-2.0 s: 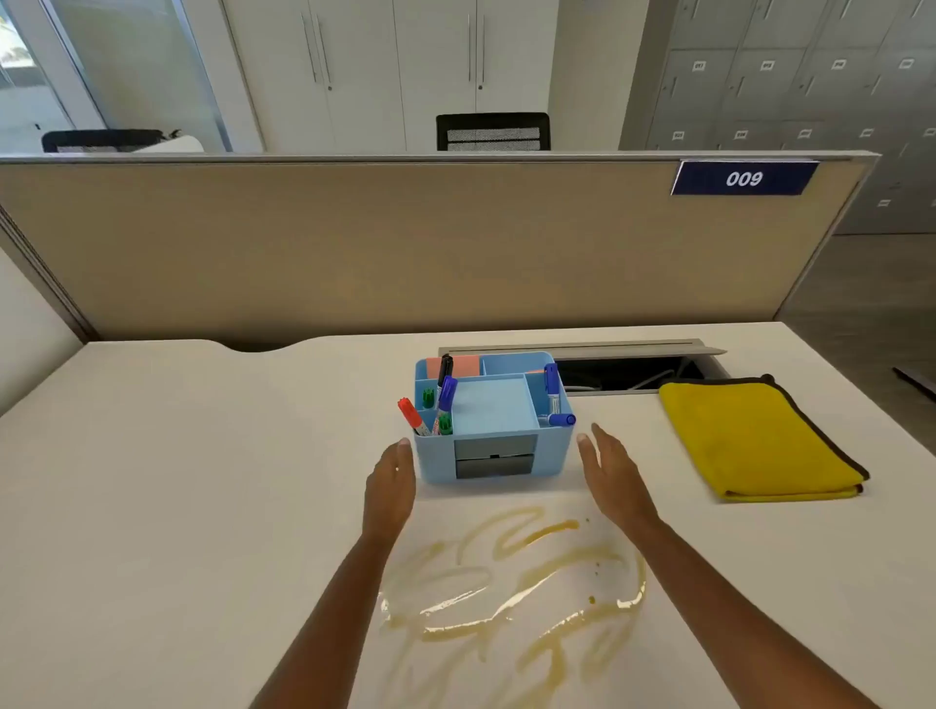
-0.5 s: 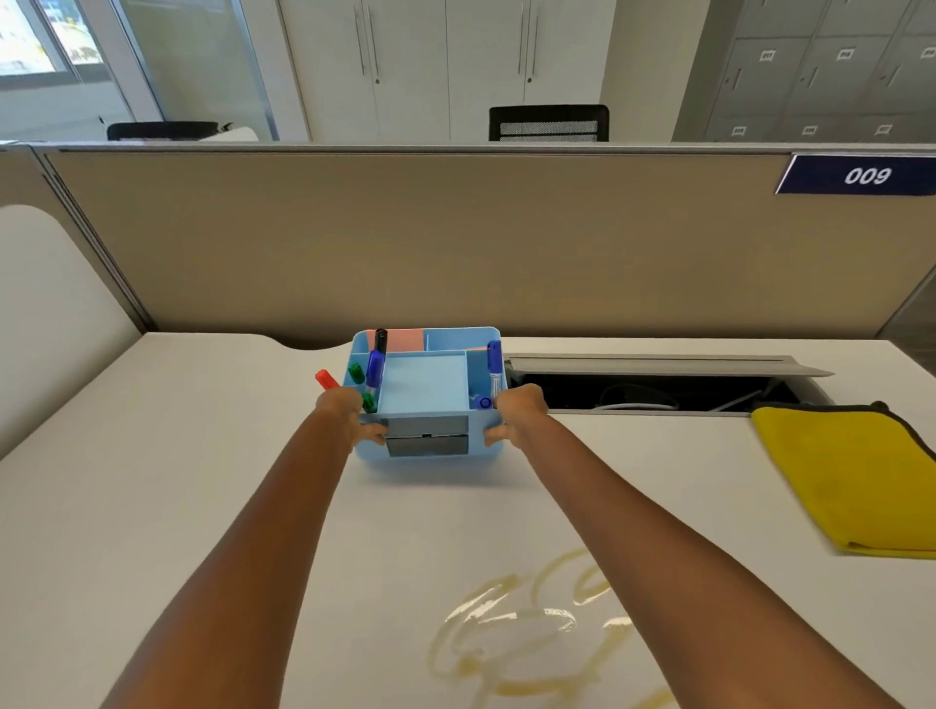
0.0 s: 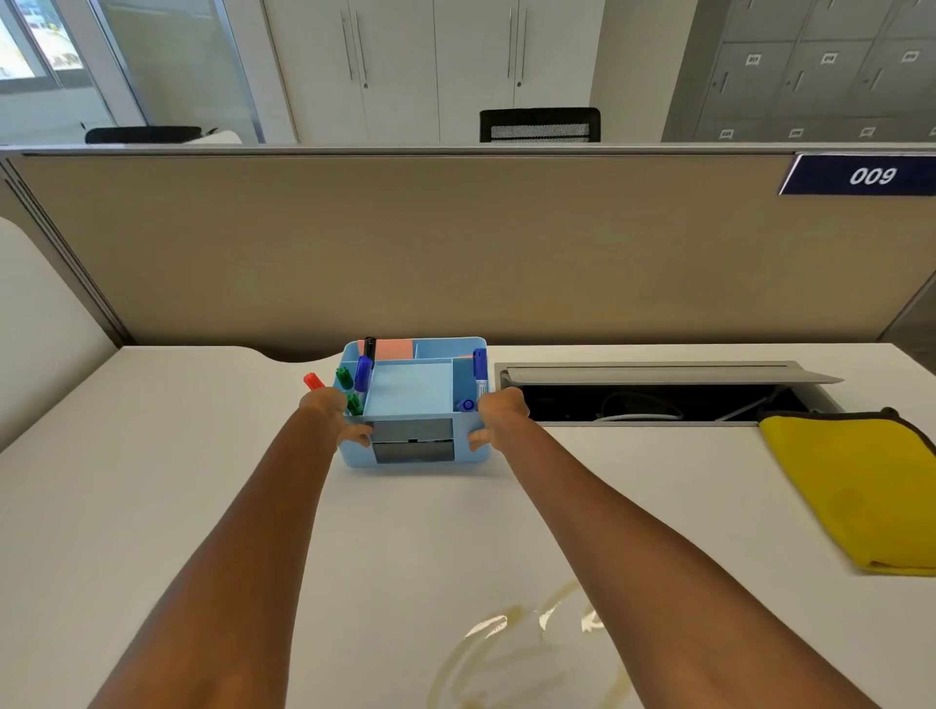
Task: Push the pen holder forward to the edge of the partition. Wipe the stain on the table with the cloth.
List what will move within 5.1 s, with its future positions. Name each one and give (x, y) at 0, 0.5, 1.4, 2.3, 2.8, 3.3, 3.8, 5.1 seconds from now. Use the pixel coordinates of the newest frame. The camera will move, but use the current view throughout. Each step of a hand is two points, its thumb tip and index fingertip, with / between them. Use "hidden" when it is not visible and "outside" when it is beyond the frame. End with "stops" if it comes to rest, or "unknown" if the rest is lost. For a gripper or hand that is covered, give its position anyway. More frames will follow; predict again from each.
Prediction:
yellow cloth with black trim: (866, 488) (866, 488) (857, 451) (665, 612) (786, 589) (602, 632) (636, 577) (614, 707)

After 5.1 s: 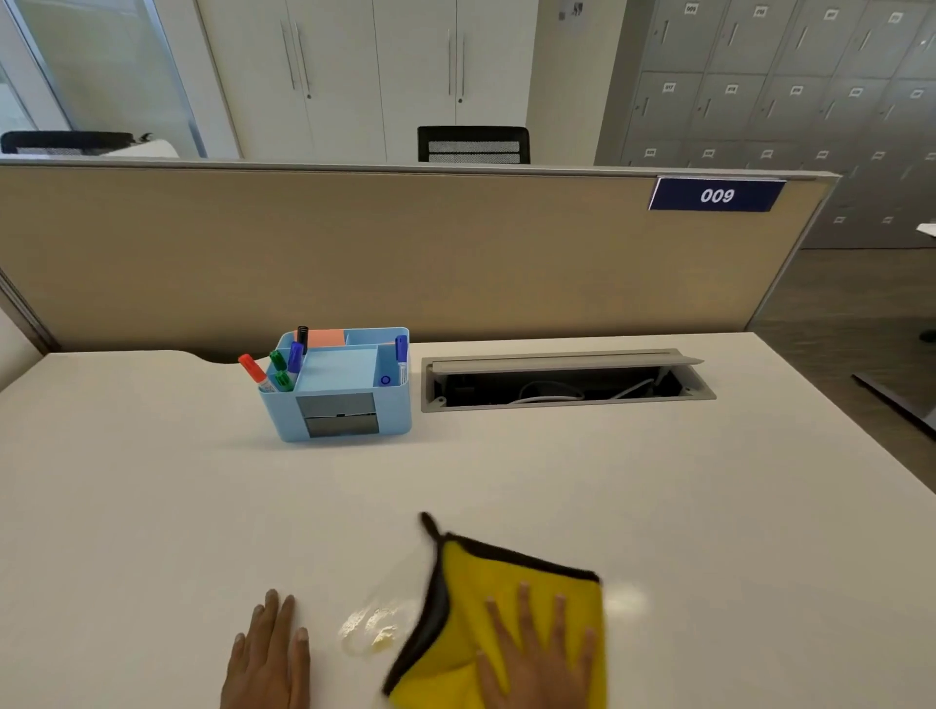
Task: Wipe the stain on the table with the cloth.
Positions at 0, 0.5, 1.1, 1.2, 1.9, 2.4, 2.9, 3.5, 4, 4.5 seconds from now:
yellow cloth with black trim: (505, 632) (736, 613) (635, 519) (549, 520) (722, 580) (427, 657) (426, 649) (409, 582) (316, 550) (324, 563)
left hand: (316, 615)/(297, 639) (312, 673)/(327, 612) (315, 658)/(325, 599) (323, 655)/(325, 596) (304, 681)/(315, 603) (430, 660)/(418, 554) outside/(450, 555) (432, 639)/(441, 528) (325, 568)/(307, 515) (371, 556)/(344, 539)
right hand: (493, 619)/(511, 555) (698, 594)/(719, 568) (609, 507)/(631, 482) (525, 518)/(541, 490) (692, 566)/(713, 536) (411, 651)/(413, 610) (642, 625)/(648, 595) (646, 607)/(638, 603) (655, 608)/(643, 594) (654, 616)/(631, 589)

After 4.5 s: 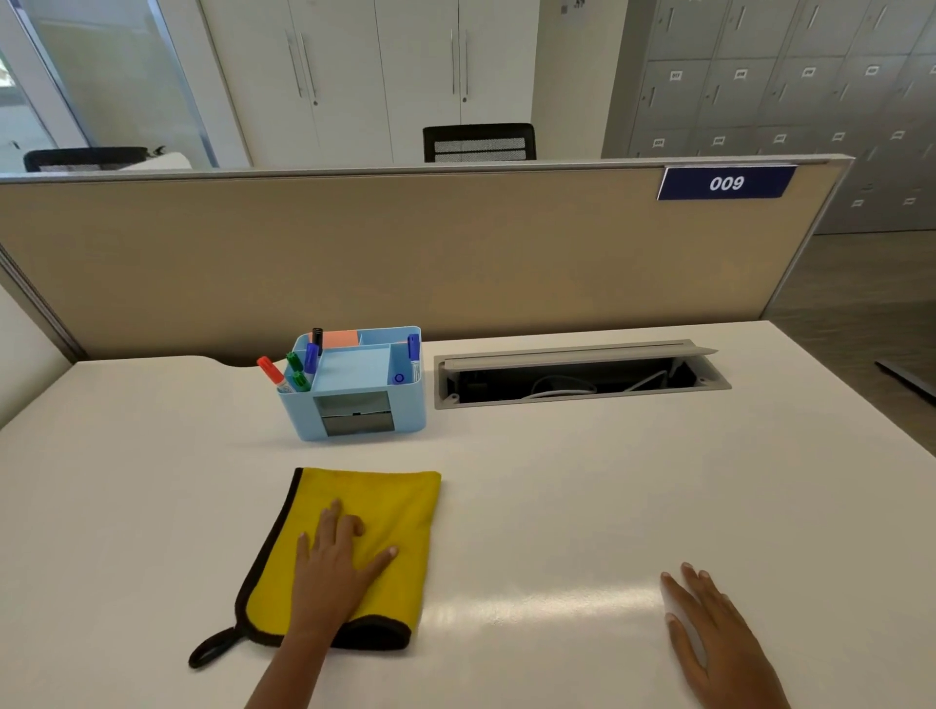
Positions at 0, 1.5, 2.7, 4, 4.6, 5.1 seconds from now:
yellow cloth with black trim: (345, 556) (395, 587) (489, 611) (405, 690) (574, 657) (724, 634)
left hand: (391, 548)/(364, 533) (411, 540)/(411, 554) (522, 579)/(508, 545) (440, 644)/(419, 583) (411, 643)/(418, 586) (359, 628)/(330, 647)
right hand: (671, 603)/(648, 578) (669, 605)/(664, 588) (674, 598)/(650, 567) (639, 640)/(627, 617) (502, 621)/(545, 563) (684, 606)/(734, 562)

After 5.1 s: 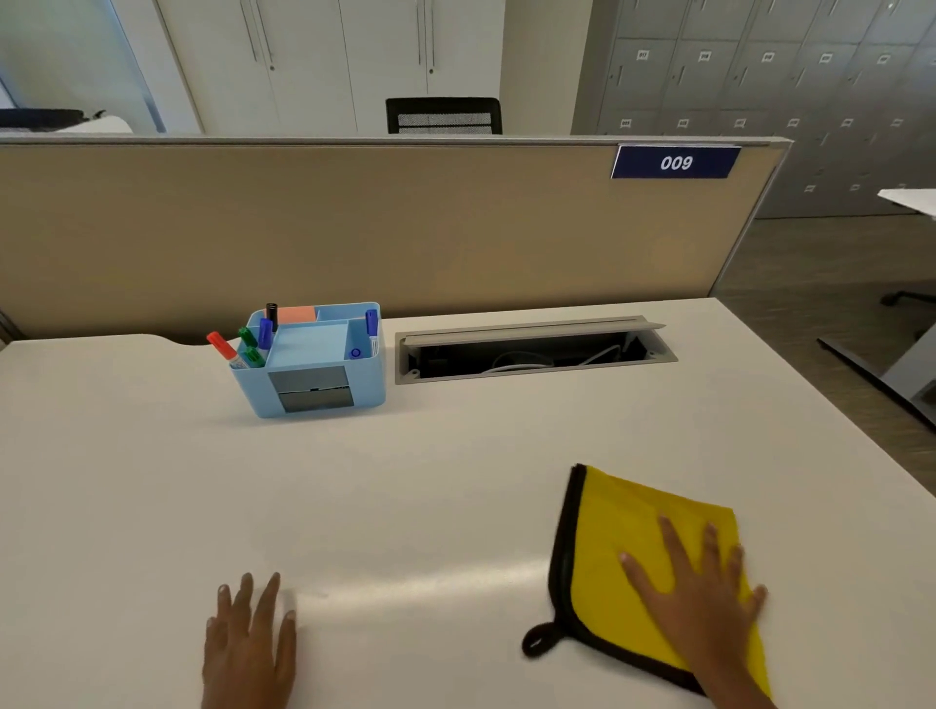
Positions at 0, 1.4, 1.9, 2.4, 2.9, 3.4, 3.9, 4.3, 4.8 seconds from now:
yellow cloth with black trim: (655, 579) (373, 531) (592, 475) (400, 589) (549, 573) (527, 583) stops
left hand: (312, 589)/(287, 611) (307, 570)/(289, 593) (310, 550)/(305, 508) (314, 577)/(293, 569) (386, 574)/(403, 571) (448, 619)/(431, 659) (451, 578)/(454, 585) (439, 562)/(434, 561) (463, 599)/(432, 613)
right hand: (620, 556)/(667, 516) (341, 514)/(354, 467) (571, 451)/(601, 425) (384, 603)/(388, 535) (482, 605)/(504, 535) outside/(512, 548) (589, 580)/(597, 544) (582, 523)/(587, 514) (583, 676)/(601, 683)

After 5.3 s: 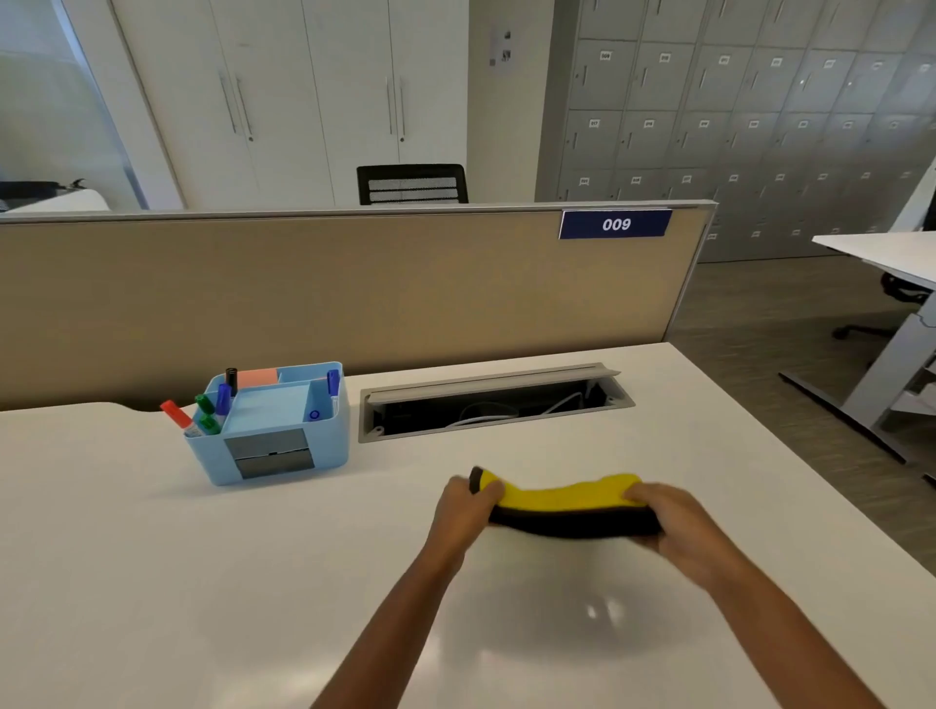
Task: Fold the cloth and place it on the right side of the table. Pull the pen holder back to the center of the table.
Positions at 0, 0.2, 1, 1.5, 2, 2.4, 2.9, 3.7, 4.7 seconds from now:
light blue pen holder: (269, 424) (269, 424) (269, 424) (269, 424) (269, 424) (269, 424) (273, 421) (337, 441) (404, 454)
yellow cloth with black trim: (565, 506) (592, 432) (608, 449) (626, 457) (636, 455) stops
left hand: (495, 484)/(488, 496) (534, 419)/(530, 423) (580, 480)/(560, 453) (580, 495)/(566, 469) (369, 542)/(361, 509) (200, 446)/(165, 441) (193, 429)/(196, 436) (254, 444)/(249, 454) (332, 456)/(327, 465)
right hand: (625, 494)/(625, 495) (648, 419)/(645, 414) (684, 467)/(682, 454) (695, 475)/(701, 457) (533, 494)/(528, 472) (372, 422)/(389, 408) (335, 410)/(340, 413) (410, 429)/(412, 442) (468, 439)/(473, 443)

